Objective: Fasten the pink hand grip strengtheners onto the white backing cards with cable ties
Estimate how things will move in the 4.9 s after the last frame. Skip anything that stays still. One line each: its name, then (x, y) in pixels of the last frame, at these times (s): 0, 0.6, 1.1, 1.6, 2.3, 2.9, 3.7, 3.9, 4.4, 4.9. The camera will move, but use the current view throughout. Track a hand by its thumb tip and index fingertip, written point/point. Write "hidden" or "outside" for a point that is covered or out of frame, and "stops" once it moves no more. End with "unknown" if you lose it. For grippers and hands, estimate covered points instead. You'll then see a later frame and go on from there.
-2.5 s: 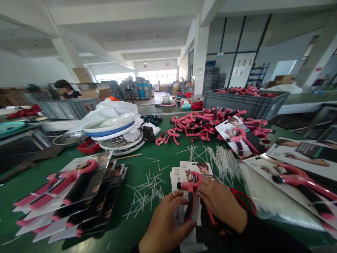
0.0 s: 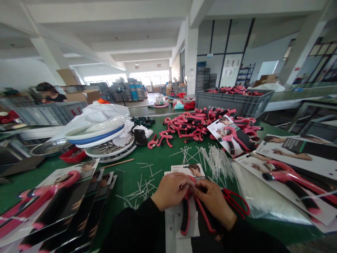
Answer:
white cable tie: (193, 179) (188, 180) (184, 180) (185, 186) hidden hidden hidden hidden hidden hidden
white cable tie: hidden hidden hidden hidden hidden hidden hidden hidden (175, 219) (186, 215)
left hand: (188, 186)/(195, 186) (191, 189)/(195, 191) (189, 193)/(189, 186) (184, 190)/(188, 181) (189, 196)/(193, 195) (189, 193)/(188, 190) (181, 191)/(178, 184) (156, 205)/(161, 205) (184, 226)/(181, 216) (179, 216)/(186, 211)
right hand: (191, 186)/(193, 192) (192, 188)/(192, 191) (190, 185)/(186, 186) (195, 200)/(190, 204) (196, 196)/(196, 203) (199, 211)/(194, 212) (204, 222)/(202, 221) (199, 219)/(199, 222) (193, 227)/(191, 227) (190, 217)/(189, 218)

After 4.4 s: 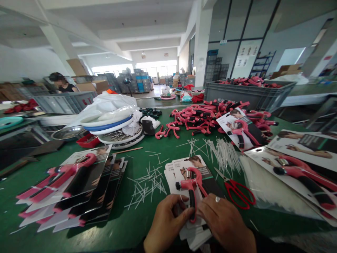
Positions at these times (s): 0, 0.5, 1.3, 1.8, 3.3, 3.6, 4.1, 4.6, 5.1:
pink hand grip strengthener: (195, 187) (195, 186) (196, 185) (195, 185) (197, 184) (198, 183) (194, 178) (193, 177) (197, 175)
white printed backing card: (199, 197) (199, 196) (199, 195) (200, 195) (199, 194) (201, 190) (201, 189) (198, 187) (200, 186)
white cable tie: (183, 202) (193, 199) (196, 200) (195, 199) (201, 203) (197, 196) (190, 186) (192, 189) (193, 190)
left hand: (191, 208)/(188, 200) (187, 200)/(193, 196) (187, 201)/(193, 199) (193, 202)/(197, 201) (196, 207)/(202, 208) (189, 204)/(197, 200) (188, 192)/(193, 191) (184, 189)/(191, 188) (192, 193)/(196, 196)
right hand: (201, 209)/(198, 210) (197, 202)/(196, 203) (199, 201)/(196, 201) (198, 202)/(196, 204) (207, 206)/(202, 200) (203, 208)/(202, 205) (196, 198)/(196, 198) (198, 203)/(198, 202) (200, 201)/(203, 201)

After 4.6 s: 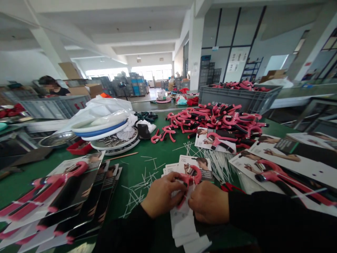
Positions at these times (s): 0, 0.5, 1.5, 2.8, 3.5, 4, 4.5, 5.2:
left hand: (181, 195)/(188, 193) (189, 199)/(192, 201) (187, 198)/(185, 186) (185, 195)/(183, 194) (186, 197)/(182, 193) (183, 205)/(183, 194) (178, 197)/(179, 189) (184, 197)/(187, 197)
right hand: (195, 209)/(195, 208) (197, 207)/(200, 206) (196, 217)/(196, 215) (195, 207)/(193, 211) (193, 203)/(189, 209) (197, 205)/(190, 211) (193, 203)/(190, 208) (197, 201)/(195, 208)

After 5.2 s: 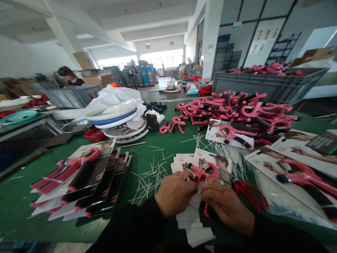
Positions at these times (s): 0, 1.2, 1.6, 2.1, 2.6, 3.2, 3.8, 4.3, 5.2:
white printed backing card: (207, 190) (214, 192) (213, 194) (210, 195) (207, 195) (207, 193) (208, 193) (209, 193) (212, 194)
red-handled scissors: (246, 192) (281, 216) (231, 181) (216, 175) (233, 196) (218, 196) (217, 193) (221, 190) (223, 191)
left hand: (193, 191)/(196, 191) (199, 183)/(201, 187) (201, 183)/(200, 189) (203, 183)/(202, 189) (175, 166)/(176, 167) (188, 189)/(192, 184) (191, 192)/(191, 186) (196, 195)/(194, 187) (196, 191)/(195, 188)
right hand: (207, 197)/(204, 203) (272, 220)/(254, 197) (241, 184)/(225, 182) (229, 183)/(220, 183) (231, 208)/(224, 191) (219, 214)/(215, 194) (221, 218)/(211, 193) (229, 215)/(217, 194) (224, 215)/(216, 194)

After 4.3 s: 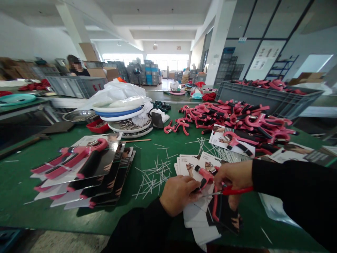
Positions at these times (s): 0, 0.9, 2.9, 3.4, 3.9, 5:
pink hand grip strengthener: (209, 181) (210, 181) (74, 146) (76, 152) stops
white printed backing card: (214, 193) (217, 194) (81, 153) (82, 156) stops
red-handled scissors: (226, 191) (227, 193) (253, 187) stops
white printed backing card: (197, 207) (197, 207) (197, 207) (197, 207) (201, 181) (200, 197)
left hand: (202, 194)/(199, 186) (202, 191)/(200, 188) (55, 155)/(48, 155) (183, 181)/(176, 163) (188, 171)/(180, 162) (192, 190)/(184, 175)

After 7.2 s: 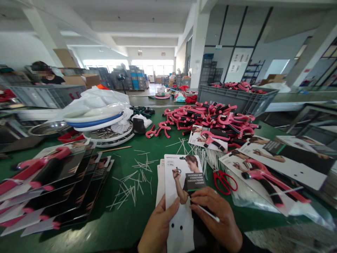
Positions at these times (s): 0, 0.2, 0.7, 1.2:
left hand: (182, 198)/(177, 184) (181, 198)/(177, 186) (181, 201)/(182, 194) (178, 199)/(180, 196)
right hand: (195, 206)/(192, 204) (200, 204)/(200, 206) (199, 199)/(202, 217) (213, 211)/(207, 200)

